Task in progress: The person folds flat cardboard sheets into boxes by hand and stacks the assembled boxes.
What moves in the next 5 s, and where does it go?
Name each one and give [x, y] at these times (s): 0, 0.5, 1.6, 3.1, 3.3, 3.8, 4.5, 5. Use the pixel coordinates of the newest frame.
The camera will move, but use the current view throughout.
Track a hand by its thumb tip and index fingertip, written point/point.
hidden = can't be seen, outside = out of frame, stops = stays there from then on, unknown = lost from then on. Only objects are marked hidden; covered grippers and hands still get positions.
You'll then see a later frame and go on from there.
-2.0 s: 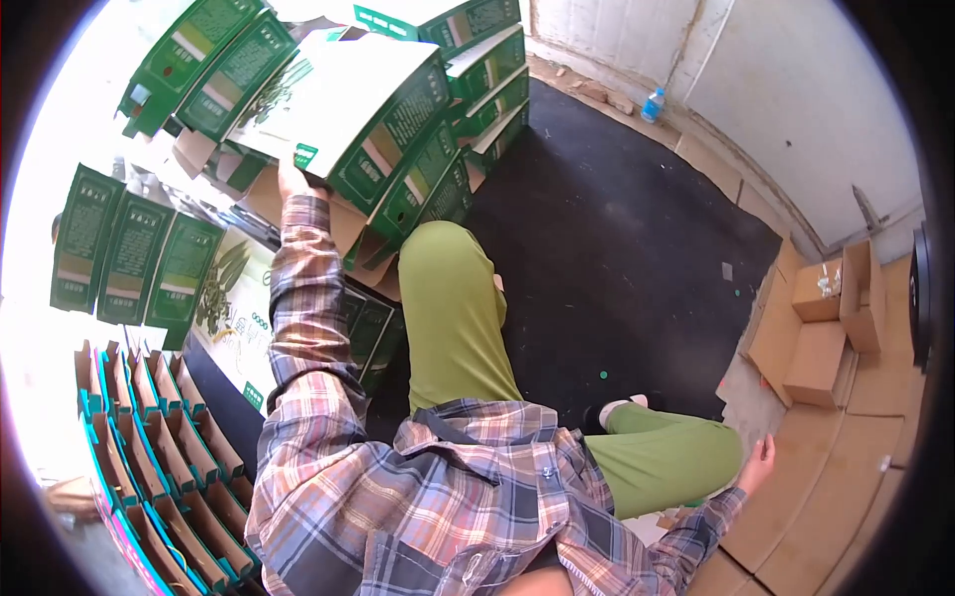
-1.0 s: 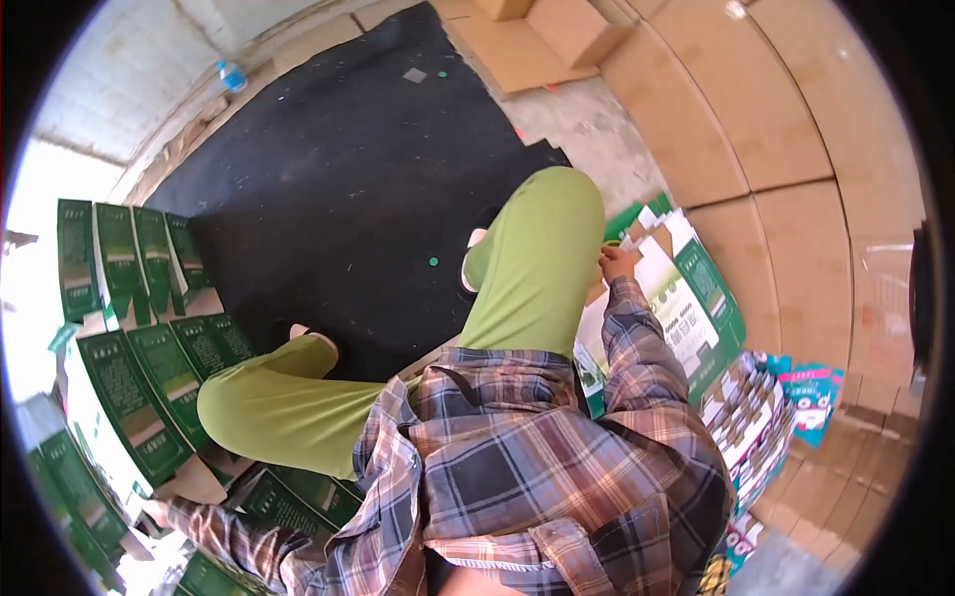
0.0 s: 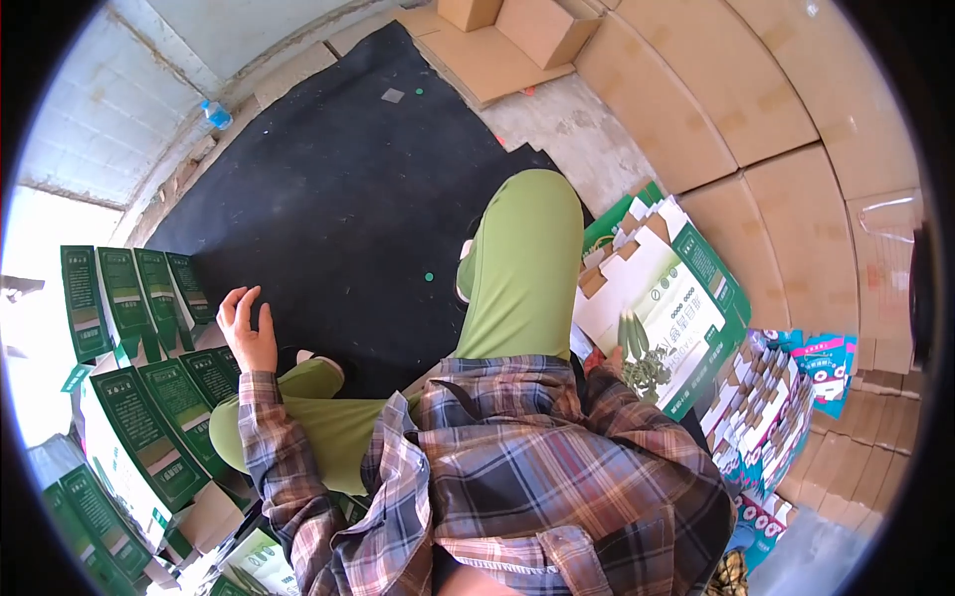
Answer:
green and white cardboard box: [660, 310] [678, 254] [263, 269] [220, 301] [232, 297] [260, 286] [271, 288] [250, 295]
left hand: [263, 307]/[256, 289] [265, 304]/[261, 289] [200, 331]/[196, 319] [199, 334]/[164, 329] [224, 309]/[190, 275] [256, 326]/[254, 303] [201, 362]/[179, 333] [273, 312]/[253, 289]
right hand: [624, 345]/[606, 344] [671, 255]/[656, 251] [468, 112]/[455, 138] [415, 185]/[402, 138] [422, 192]/[408, 145] [418, 190]/[414, 152] [386, 212]/[380, 201] [379, 236]/[359, 200]

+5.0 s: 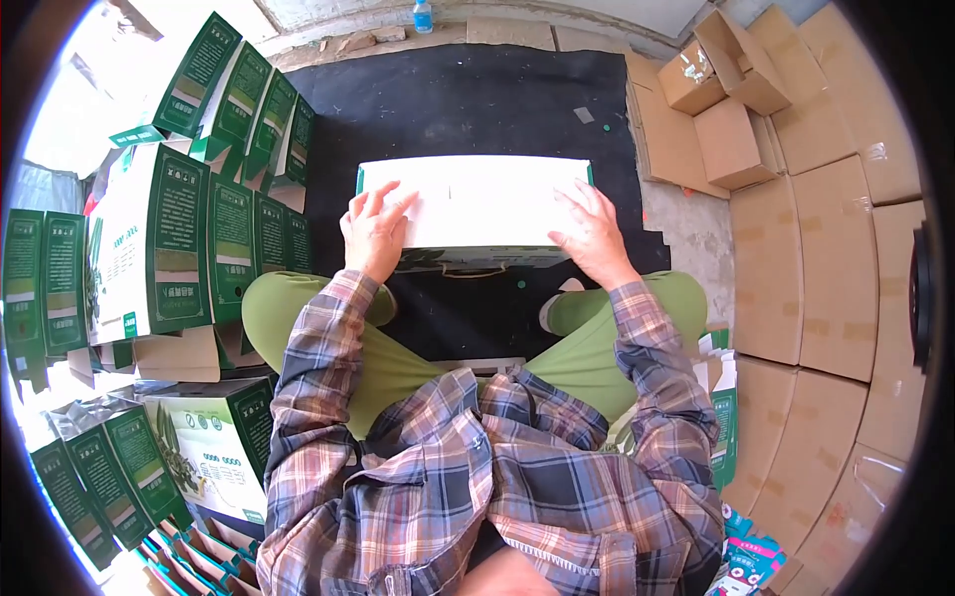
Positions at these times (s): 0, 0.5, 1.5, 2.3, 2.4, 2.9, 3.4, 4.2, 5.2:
green and white cardboard box: [475, 209] [474, 210] [485, 238] [483, 207] [481, 205] [484, 204] [479, 203] stops
left hand: [409, 225]/[408, 192] [435, 253]/[426, 216] [353, 194]/[373, 195] [369, 212]/[375, 219] [362, 202]/[367, 204] [435, 227]/[443, 199] [438, 241]/[442, 198] [413, 236]/[393, 204] [422, 252]/[427, 202]
right hand: [555, 235]/[560, 194] [546, 254]/[548, 213] [600, 207]/[584, 211] [584, 229]/[578, 226] [588, 220]/[580, 221] [593, 212]/[589, 217] [582, 213]/[589, 195] [564, 195]/[562, 200] [543, 242]/[537, 198]

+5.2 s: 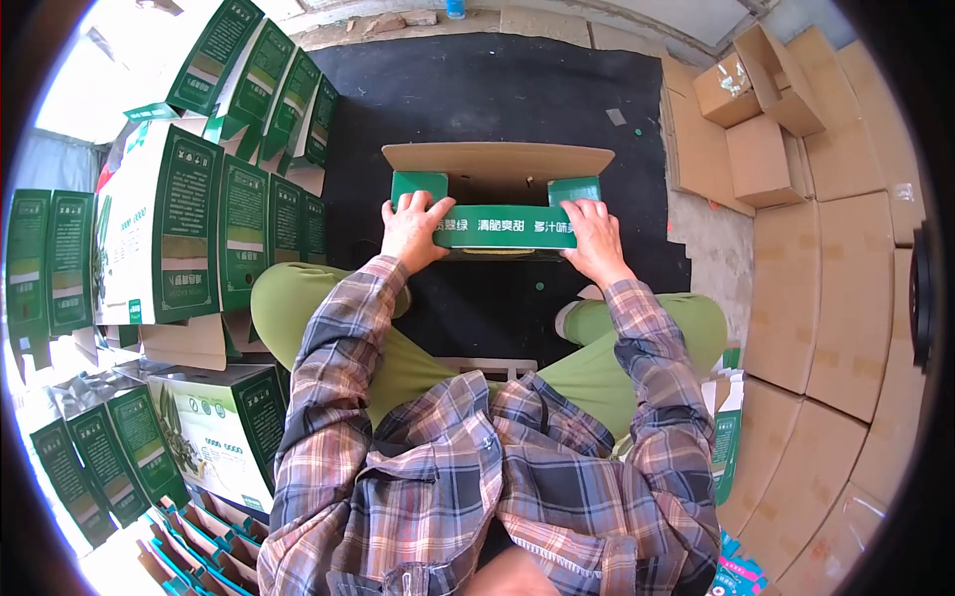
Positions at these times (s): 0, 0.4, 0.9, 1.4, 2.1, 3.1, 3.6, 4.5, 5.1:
green and white cardboard box: [497, 201] [496, 204] [495, 220] [169, 246] [202, 445] [191, 469] stops
green and white cardboard box: [724, 432] [724, 432] [724, 432] [724, 432] [724, 432] [724, 432] [675, 447] [714, 446] [709, 232]
left hand: [442, 250]/[451, 199] [455, 254]/[457, 199] [475, 252]/[450, 209] [125, 400]/[141, 357] [205, 520]/[203, 508] [149, 470]/[130, 460] [422, 209]/[434, 188] [444, 234]/[452, 217] [418, 205]/[406, 153]
right hand: [569, 250]/[566, 205] [561, 253]/[560, 200] [628, 204]/[632, 168] [660, 204]/[658, 185] [654, 206]/[653, 189] [731, 254]/[732, 243] [615, 438]/[610, 439] [711, 418]/[708, 406] [774, 340]/[762, 312]

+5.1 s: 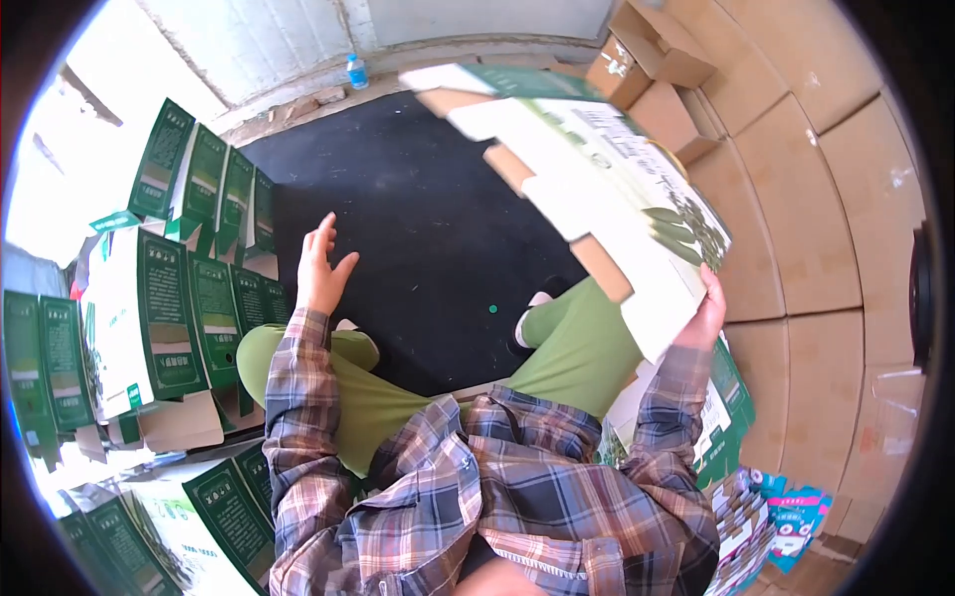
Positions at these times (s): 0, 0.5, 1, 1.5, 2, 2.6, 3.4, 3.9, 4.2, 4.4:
green and white cardboard box: [589, 194] [452, 240] [434, 244] [434, 237] [409, 214] [410, 224] [411, 239] [398, 239] [407, 238] [409, 238]
left hand: [352, 257]/[332, 216] [275, 247]/[272, 234] [325, 257]/[319, 245] [345, 270]/[339, 261] [274, 252]/[273, 246] [313, 239]/[295, 194] [358, 282]/[364, 256] [264, 259]/[258, 241] [350, 285]/[336, 238] [360, 267]/[341, 233]
right hand: [706, 265]/[684, 246] [621, 192]/[601, 206] [568, 191]/[589, 181] [542, 192]/[587, 152] [573, 204]/[574, 165] [574, 219]/[569, 186] [546, 219]/[540, 191] [518, 230]/[513, 218] [520, 218]/[514, 212] [511, 223]/[506, 201]

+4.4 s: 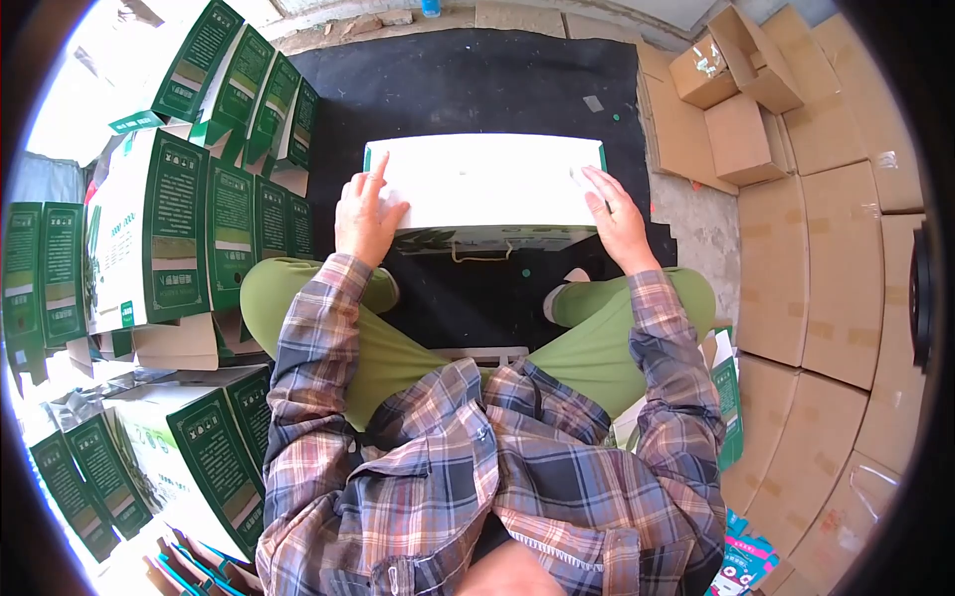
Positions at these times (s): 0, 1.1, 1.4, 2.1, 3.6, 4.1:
green and white cardboard box: [485, 191] [493, 214] [505, 206] [495, 193] [492, 204] [490, 200]
left hand: [405, 205]/[391, 163] [358, 178]/[366, 182] [368, 175]/[381, 165] [379, 211]/[386, 211] [425, 235]/[404, 191] [405, 213]/[404, 186]
right hand: [584, 197]/[582, 172] [608, 196]/[596, 210] [625, 188]/[608, 193] [597, 220]/[591, 218] [592, 192]/[589, 185] [574, 226]/[576, 188]

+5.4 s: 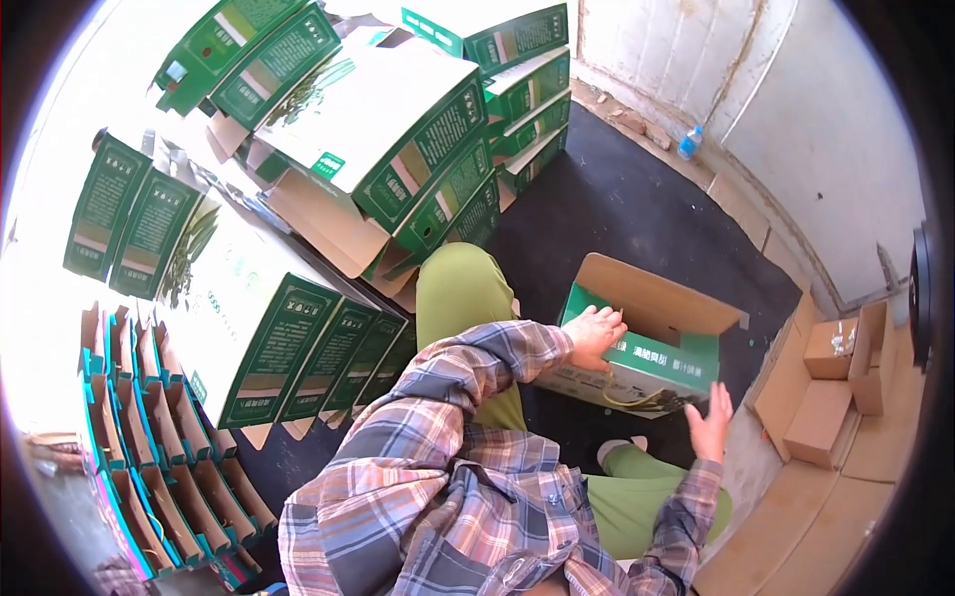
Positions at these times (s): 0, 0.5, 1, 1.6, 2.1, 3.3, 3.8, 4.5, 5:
green and white cardboard box: [639, 340] [689, 191] [363, 54] [351, 70] [396, 76] stops
green and white cardboard box: hidden hidden hidden hidden outside [676, 594] [746, 405] [704, 383] [715, 376]
left hand: [603, 366]/[623, 326] [618, 216]/[609, 198] [259, 76]/[280, 63] [268, 88]/[280, 89] [385, 95]/[352, 74] [609, 336]/[625, 327] [613, 291]/[623, 243] [611, 258]/[611, 247] [611, 286]/[616, 268]
right hand: [692, 414]/[717, 384] [748, 431]/[756, 418] [763, 439]/[769, 428] [719, 505]/[726, 500] [607, 552]/[608, 550] [685, 589]/[683, 582] [765, 514]/[759, 496] [768, 422]/[755, 421] [738, 386]/[785, 394]

